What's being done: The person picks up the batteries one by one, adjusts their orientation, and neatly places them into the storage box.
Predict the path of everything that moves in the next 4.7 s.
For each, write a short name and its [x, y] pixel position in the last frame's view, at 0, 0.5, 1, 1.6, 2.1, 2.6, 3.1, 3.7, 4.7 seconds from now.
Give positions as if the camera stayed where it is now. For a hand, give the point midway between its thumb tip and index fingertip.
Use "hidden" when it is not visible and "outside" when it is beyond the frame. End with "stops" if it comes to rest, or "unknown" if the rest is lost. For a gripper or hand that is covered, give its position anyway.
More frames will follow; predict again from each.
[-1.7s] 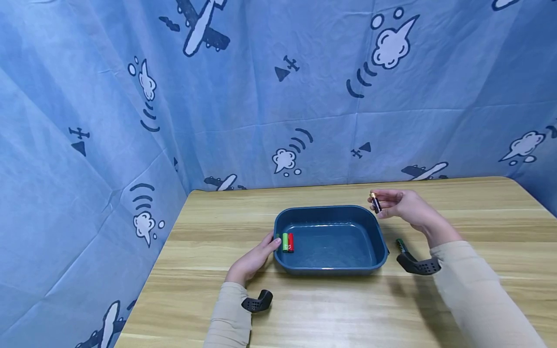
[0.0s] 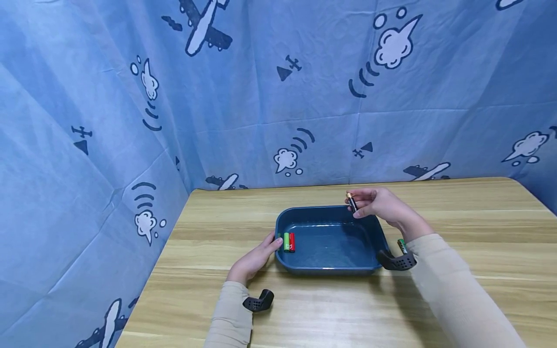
black and gold battery: [352, 203] [344, 202] [335, 203] [327, 205] [321, 211] [315, 212] [306, 219] [299, 225] [298, 236]
right hand: [360, 204] [352, 203] [343, 204] [334, 206] [330, 211] [323, 213] [314, 221] [306, 226] [305, 242]

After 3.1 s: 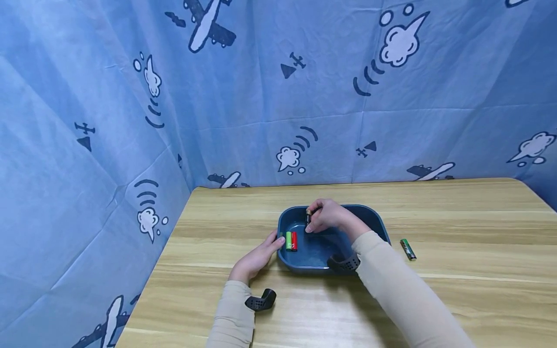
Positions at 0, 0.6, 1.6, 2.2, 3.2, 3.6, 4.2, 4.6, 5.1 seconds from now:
black and gold battery: [308, 218] [301, 224] [300, 236] [301, 238] stops
right hand: [317, 220] [308, 225] [307, 241] [308, 242] [309, 240] [333, 214] [412, 237] [413, 252] [413, 250]

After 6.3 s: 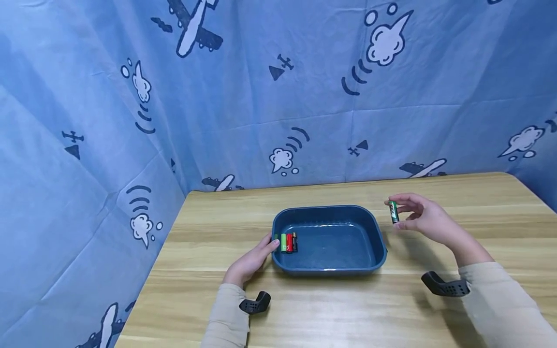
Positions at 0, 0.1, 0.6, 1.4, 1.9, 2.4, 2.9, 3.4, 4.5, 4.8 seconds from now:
green and black battery: [394, 212] [391, 211] [381, 208] [368, 206] [356, 204] [349, 203] [338, 203] [330, 203] [314, 211] [307, 210]
right hand: [399, 212] [396, 212] [385, 209] [373, 207] [361, 205] [354, 204] [344, 205] [335, 204] [321, 210] [314, 210]

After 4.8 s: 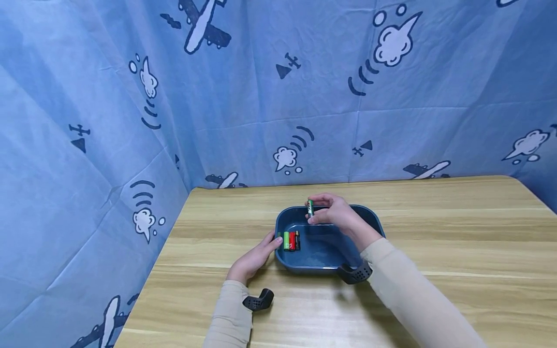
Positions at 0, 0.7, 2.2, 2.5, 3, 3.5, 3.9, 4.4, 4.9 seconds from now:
green and black battery: [311, 209] [302, 216] [302, 237] stops
right hand: [318, 209] [309, 215] [310, 239] [309, 239] [309, 239] [309, 239] [315, 210] [390, 223] [391, 247]

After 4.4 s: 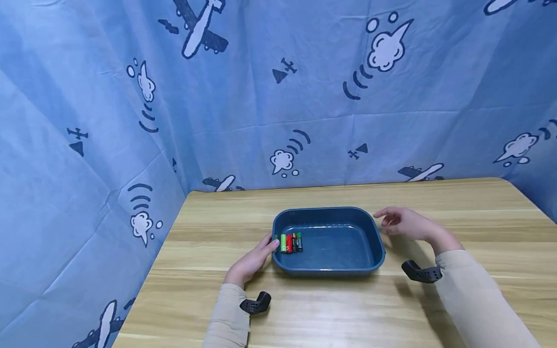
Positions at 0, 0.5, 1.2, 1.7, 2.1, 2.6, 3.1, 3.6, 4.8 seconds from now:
blue battery: hidden hidden [381, 232] [385, 222] [386, 218] [386, 215] [388, 216] [385, 216] [380, 211]
right hand: [385, 224] [387, 248] [387, 237] [393, 223] [392, 219] [390, 215] [393, 216] [390, 216] [385, 212]

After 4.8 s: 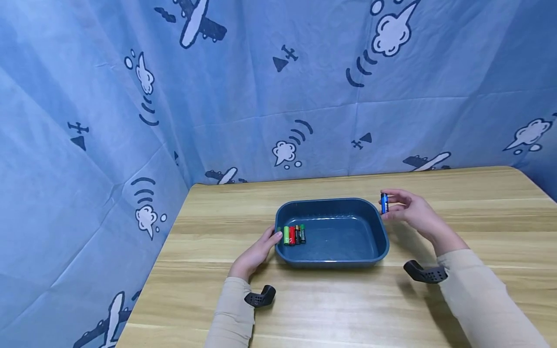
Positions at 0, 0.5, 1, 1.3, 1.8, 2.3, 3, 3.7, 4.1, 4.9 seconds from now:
blue battery: [385, 203] [382, 198] [372, 193] [365, 192] [364, 193] [363, 192] [350, 189] [342, 189] [336, 189] [328, 190]
right hand: [389, 203] [388, 198] [377, 195] [373, 192] [371, 192] [369, 191] [357, 188] [349, 188] [344, 188] [336, 190]

